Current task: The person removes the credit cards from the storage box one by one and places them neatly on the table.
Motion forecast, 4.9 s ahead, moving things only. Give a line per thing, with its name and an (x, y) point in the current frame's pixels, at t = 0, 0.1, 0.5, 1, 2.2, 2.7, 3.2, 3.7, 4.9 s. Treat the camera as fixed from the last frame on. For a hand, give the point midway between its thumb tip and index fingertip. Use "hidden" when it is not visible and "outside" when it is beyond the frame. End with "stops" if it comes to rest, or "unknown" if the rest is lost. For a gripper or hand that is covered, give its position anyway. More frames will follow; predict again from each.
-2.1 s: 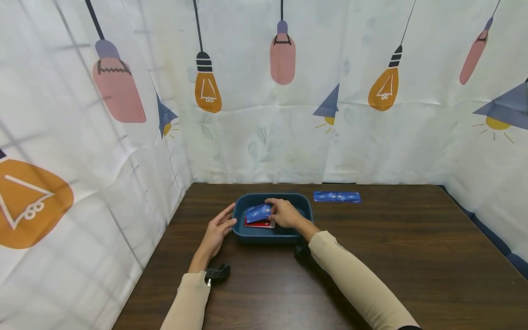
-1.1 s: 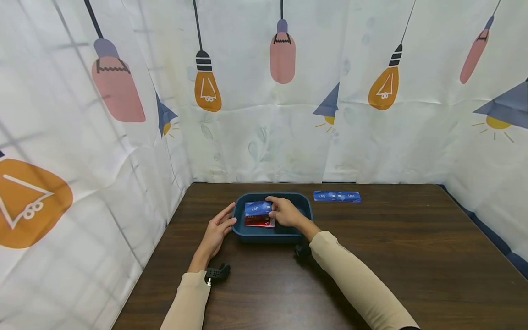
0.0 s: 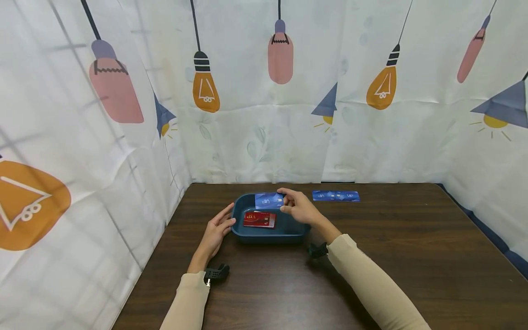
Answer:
blue VIP card: (269, 201) (272, 201) (283, 199) (297, 198) (319, 197) (324, 197) (327, 202) (327, 208) (326, 210)
right hand: (269, 201) (272, 201) (284, 200) (299, 198) (321, 198) (326, 198) (330, 203) (329, 207) (328, 208)

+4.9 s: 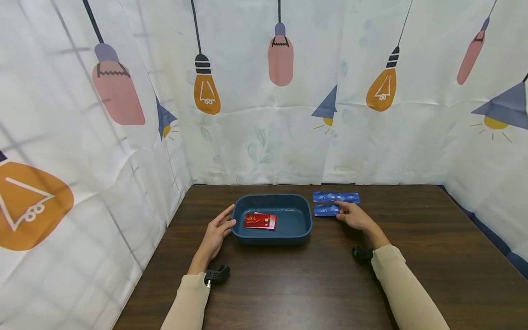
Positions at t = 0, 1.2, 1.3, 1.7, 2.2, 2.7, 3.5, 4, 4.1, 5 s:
right hand: (329, 209) (328, 208) (329, 208) (328, 210) (329, 211) (329, 211) (317, 197) (291, 199) (286, 201) (260, 214)

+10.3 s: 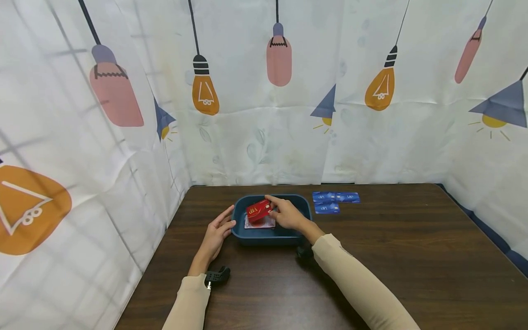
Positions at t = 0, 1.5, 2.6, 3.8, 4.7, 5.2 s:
red VIP card: (260, 211) (279, 207) (299, 205) (321, 199) (338, 199) (346, 204)
right hand: (258, 205) (281, 202) (303, 203) (326, 198) (342, 198) (351, 202)

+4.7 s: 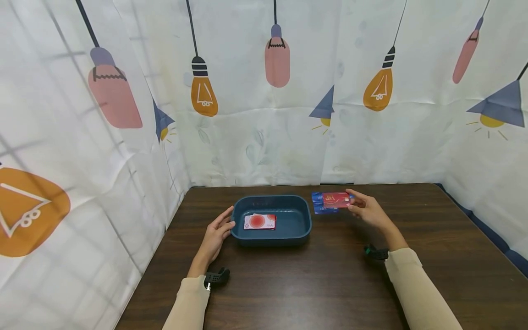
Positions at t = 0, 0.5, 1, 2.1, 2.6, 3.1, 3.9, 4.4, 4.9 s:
red VIP card: (337, 200) (346, 204) (351, 206) stops
right hand: (341, 198) (350, 202) (355, 204) (358, 208) stops

